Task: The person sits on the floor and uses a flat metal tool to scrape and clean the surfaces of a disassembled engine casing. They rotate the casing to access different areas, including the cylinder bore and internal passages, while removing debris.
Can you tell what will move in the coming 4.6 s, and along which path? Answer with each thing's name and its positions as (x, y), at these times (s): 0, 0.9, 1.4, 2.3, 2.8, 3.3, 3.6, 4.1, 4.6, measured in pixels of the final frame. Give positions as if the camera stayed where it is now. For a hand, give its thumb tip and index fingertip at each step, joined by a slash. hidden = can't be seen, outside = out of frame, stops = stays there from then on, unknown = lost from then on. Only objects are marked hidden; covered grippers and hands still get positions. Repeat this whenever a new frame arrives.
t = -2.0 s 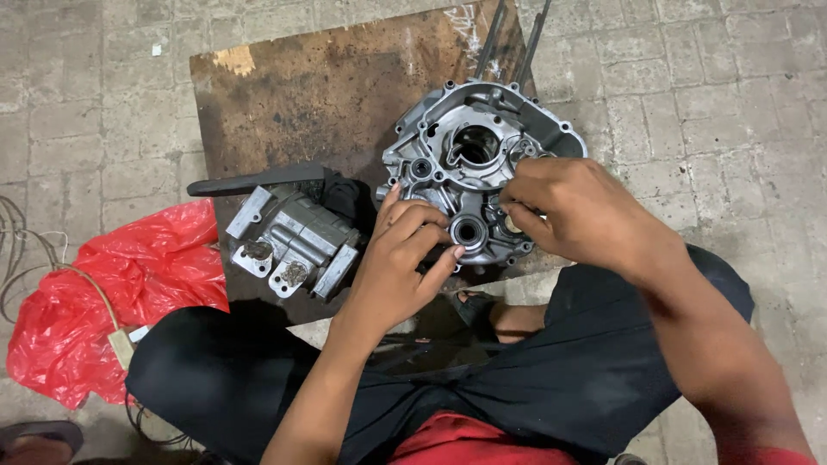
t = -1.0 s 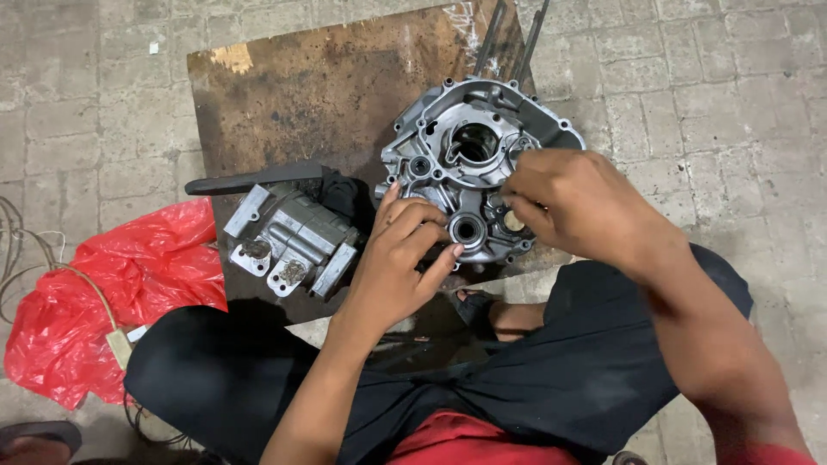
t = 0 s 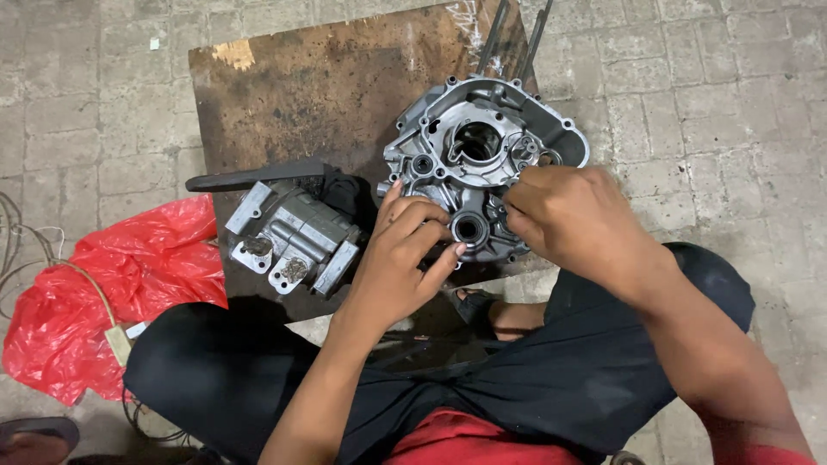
flat dark metal scraper: (527, 189) (525, 188) (514, 198) (512, 202) (520, 195) (524, 195) (526, 195) (529, 194) (522, 193)
right hand: (506, 209)/(536, 221) (530, 196)/(532, 196) (524, 204)/(534, 208) (522, 210)/(522, 208) (528, 202)/(532, 202) (526, 201)/(531, 212) (527, 199)/(532, 209) (525, 204)/(521, 201) (526, 199)/(523, 198)

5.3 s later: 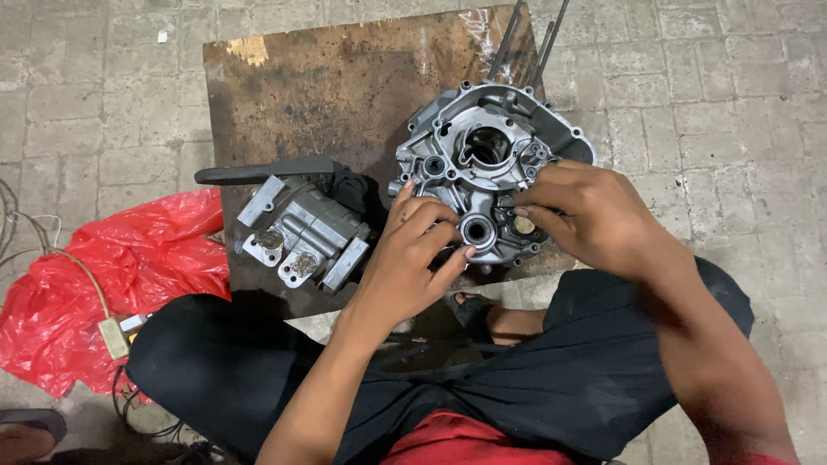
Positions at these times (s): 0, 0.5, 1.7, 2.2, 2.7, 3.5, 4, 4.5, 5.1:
flat dark metal scraper: (519, 205) (525, 199) hidden (532, 199) (529, 205) (527, 209) (525, 212) (525, 212) (543, 219)
right hand: (527, 210)/(525, 211) (536, 205)/(530, 197) (537, 200)/(534, 195) (549, 205)/(541, 193) (535, 213)/(525, 214) (534, 219)/(520, 214) (532, 221)/(518, 214) (536, 222)/(522, 216) (538, 228)/(529, 223)

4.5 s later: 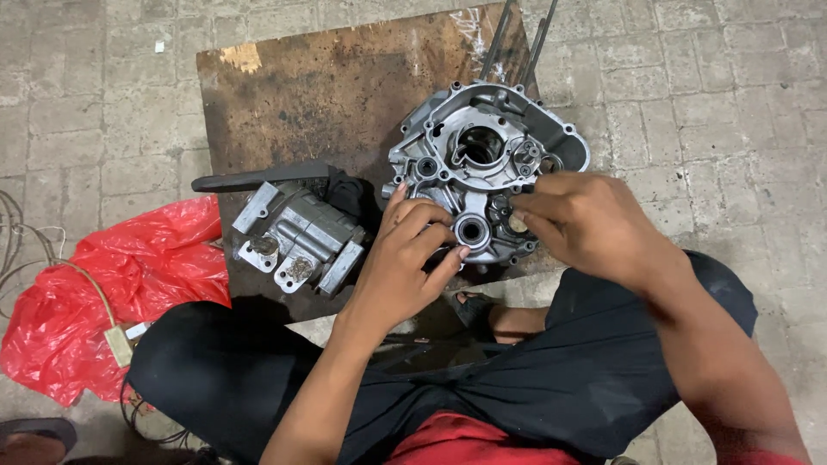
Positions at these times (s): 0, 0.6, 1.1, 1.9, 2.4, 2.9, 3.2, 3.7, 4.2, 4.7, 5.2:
flat dark metal scraper: (519, 207) (538, 213) (542, 226) (533, 239) (529, 234) (534, 236) (529, 233) (531, 235) (525, 218) (508, 221) (521, 218)
right hand: (532, 216)/(517, 210) (533, 222)/(523, 218) (540, 237)/(539, 231) (526, 238)/(545, 261) (531, 236)/(539, 244) (542, 250)/(523, 231) (529, 247)/(521, 222) (533, 250)/(531, 236) (522, 214)/(524, 218) (516, 222)/(529, 235) (521, 223)/(518, 212)

